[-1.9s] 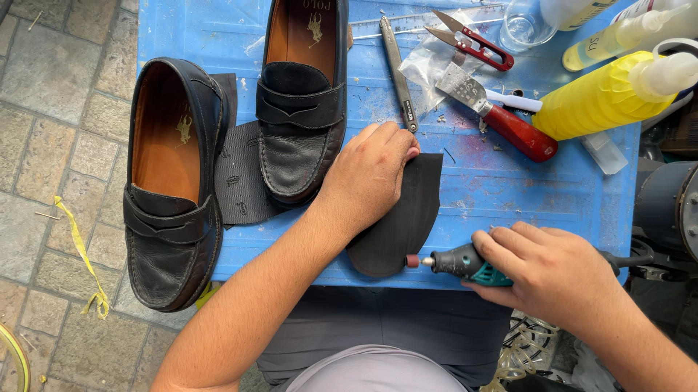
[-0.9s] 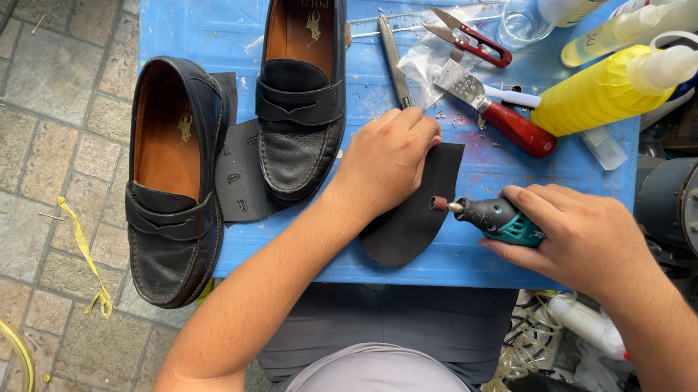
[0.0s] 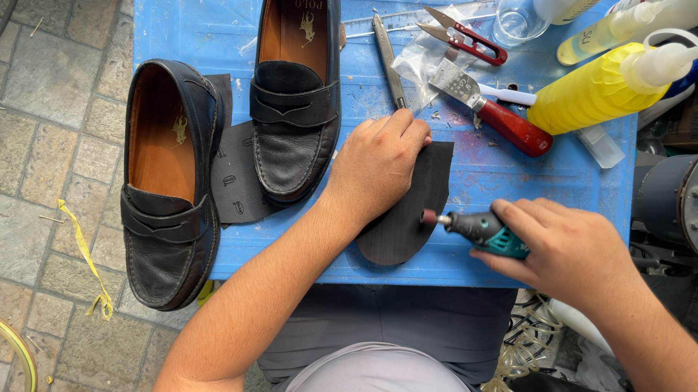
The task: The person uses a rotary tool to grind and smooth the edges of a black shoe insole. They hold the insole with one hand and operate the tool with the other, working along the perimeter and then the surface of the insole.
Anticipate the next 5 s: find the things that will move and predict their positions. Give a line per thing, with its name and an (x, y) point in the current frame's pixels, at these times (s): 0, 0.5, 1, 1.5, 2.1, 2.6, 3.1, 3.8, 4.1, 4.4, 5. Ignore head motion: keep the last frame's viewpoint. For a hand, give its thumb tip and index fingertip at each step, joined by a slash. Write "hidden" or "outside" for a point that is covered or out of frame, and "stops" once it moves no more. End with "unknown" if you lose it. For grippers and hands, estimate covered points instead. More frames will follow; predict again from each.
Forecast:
teal and black rotary tool: (503, 235) (498, 258) (501, 259) (509, 237) (496, 249) (498, 235) (502, 225) (500, 254) (506, 247) (505, 253) (511, 240)
right hand: (477, 256)/(497, 204) (478, 278)/(486, 230) (484, 273)/(491, 229) (484, 256)/(507, 207) (473, 270)/(485, 221) (477, 253)/(492, 208) (479, 246)/(501, 202) (481, 271)/(490, 226) (489, 265)/(502, 222) (489, 269)/(496, 225) (485, 260)/(505, 207)

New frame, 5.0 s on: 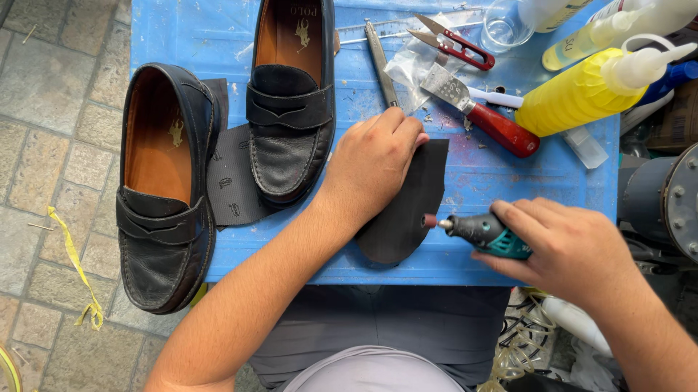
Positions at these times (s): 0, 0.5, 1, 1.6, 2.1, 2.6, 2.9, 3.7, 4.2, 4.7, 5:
black shoe insole: (407, 205) (402, 206) (403, 203) (403, 204) (398, 175) stops
teal and black rotary tool: (503, 237) (497, 218) (495, 237) (492, 249) (495, 229) (489, 213) (485, 241) (490, 221) (493, 220) (495, 203) (487, 196)
left hand: (425, 141)/(413, 139) (440, 155)/(413, 143) (439, 152)/(412, 142) (442, 154)/(414, 142) (439, 124)/(408, 107) (438, 136)/(408, 112) (439, 138)/(408, 114) (440, 139)/(408, 115) (436, 134)/(411, 115) (433, 128)/(412, 120) (430, 128)/(409, 120)
right hand: (478, 257)/(496, 205) (472, 240)/(492, 194) (468, 256)/(487, 207) (469, 269)/(480, 220) (471, 253)/(488, 201) (467, 237)/(486, 190) (466, 259)/(470, 214) (466, 243)/(486, 197) (473, 241)/(491, 194) (473, 227)/(497, 178) (464, 218)/(489, 167)

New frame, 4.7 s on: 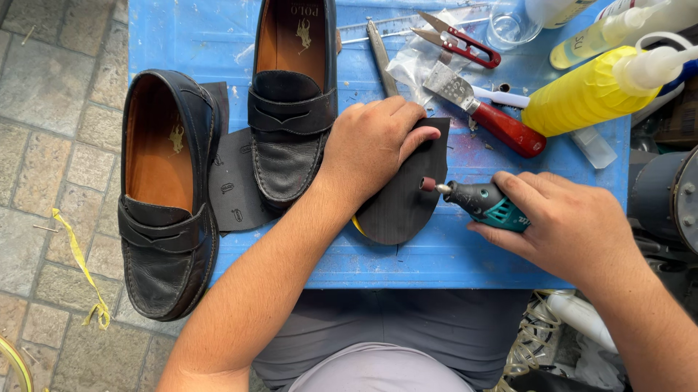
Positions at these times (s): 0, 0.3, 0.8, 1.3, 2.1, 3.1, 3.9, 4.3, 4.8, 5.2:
teal and black rotary tool: (502, 207) (494, 199) (495, 218) (486, 237) (491, 200) (487, 231) (496, 218) (495, 198) (484, 226) (489, 195)
right hand: (479, 231)/(504, 181) (470, 222)/(496, 170) (473, 239)/(492, 188) (467, 259)/(475, 210) (474, 222)/(495, 178) (470, 252)/(478, 202) (471, 238)/(489, 185) (475, 221)/(497, 170) (469, 246)/(483, 204) (475, 218)/(492, 169)

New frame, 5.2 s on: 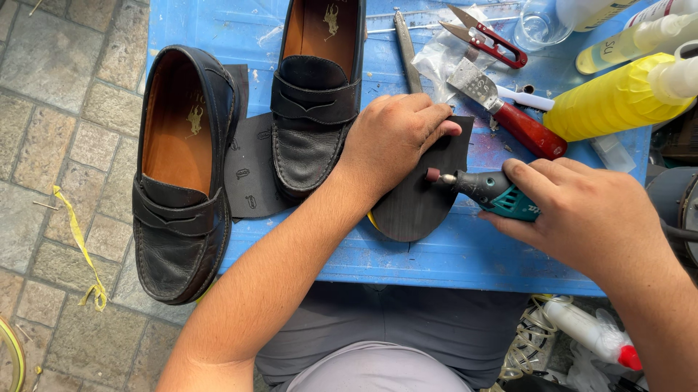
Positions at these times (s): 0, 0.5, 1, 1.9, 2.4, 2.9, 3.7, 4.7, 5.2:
teal and black rotary tool: (510, 196) (502, 215) (504, 220) (509, 215) (503, 224) (501, 248) (522, 231) (507, 243) (509, 225)
left hand: (458, 130)/(443, 121) (459, 132)/(443, 119) (460, 130)/(445, 119) (459, 130)/(444, 118) (460, 131)/(444, 118) (461, 130)/(444, 117) (459, 152)/(447, 119) (464, 148)/(452, 125) (464, 148)/(450, 126)
right hand: (494, 219)/(516, 170) (485, 236)/(503, 191) (489, 240)/(502, 195) (492, 239)/(513, 189) (488, 249)/(505, 202) (488, 270)/(491, 220) (495, 250)/(517, 196) (487, 267)/(497, 217) (489, 250)/(504, 202)

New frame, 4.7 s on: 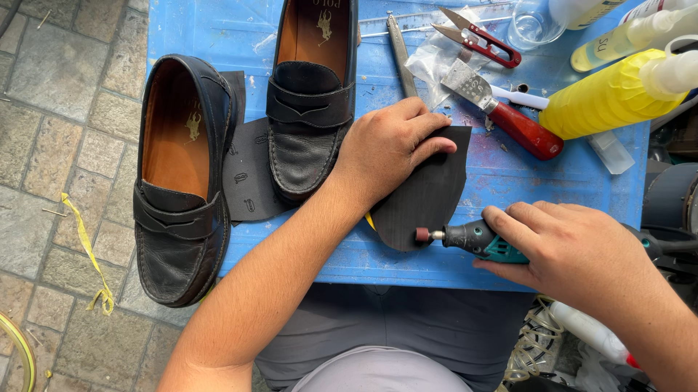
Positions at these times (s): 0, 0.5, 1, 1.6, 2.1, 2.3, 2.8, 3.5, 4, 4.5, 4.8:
black shoe insole: (420, 189) (420, 189) (419, 189) (419, 188) (420, 188) (420, 187) (420, 188) (420, 189) (433, 173) (392, 207) (395, 208)
teal and black rotary tool: (503, 242) (505, 224) (507, 222) (504, 210) (502, 231) (502, 215) (499, 209) (500, 244) (566, 243) (547, 227) (537, 228)
left hand: (456, 148)/(444, 125) (456, 148)/(443, 126) (457, 149)/(445, 126) (457, 150)/(448, 126) (458, 148)/(448, 126) (457, 147)/(448, 125) (454, 148)/(447, 125) (456, 146)/(446, 125) (387, 154)/(368, 128) (368, 254)/(337, 199) (381, 287)/(371, 237)
right hand: (483, 267)/(492, 216) (485, 249)/(499, 201) (488, 248)/(506, 199) (483, 234)/(501, 185) (481, 255)/(498, 205) (483, 238)/(501, 189) (480, 233)/(499, 186) (487, 269)/(489, 217) (530, 267)/(557, 207) (515, 248)/(543, 196) (518, 251)/(533, 191)

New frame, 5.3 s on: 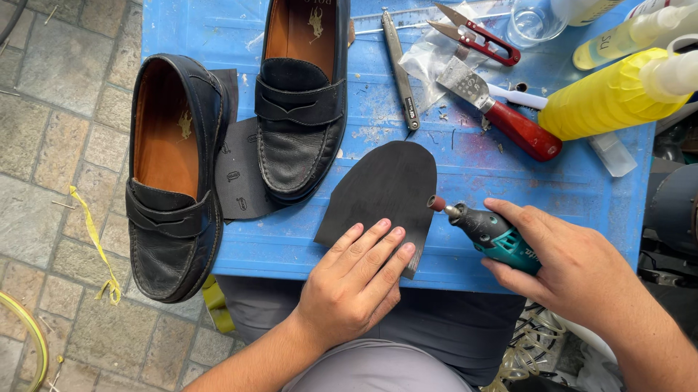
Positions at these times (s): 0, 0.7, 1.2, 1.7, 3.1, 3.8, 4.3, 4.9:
black shoe insole: (382, 208) (382, 205) (381, 205) (381, 204) (381, 204) (395, 211) (382, 227) (390, 215)
teal and black rotary tool: (504, 242) (498, 243) (506, 236) (516, 210) (499, 230) (522, 218) (543, 228) (506, 207)
left hand: (397, 277)/(409, 242) (400, 255)/(406, 229) (398, 247)/(410, 226) (397, 251)/(410, 225) (397, 250)/(410, 224) (400, 177)/(406, 132) (412, 146)/(415, 155) (419, 145)/(406, 143)
right hand: (488, 268)/(490, 203) (486, 270)/(482, 209) (490, 261)/(490, 198) (501, 233)/(512, 174) (488, 253)/(481, 196) (504, 240)/(510, 182) (522, 249)/(534, 190) (479, 229)/(496, 179)

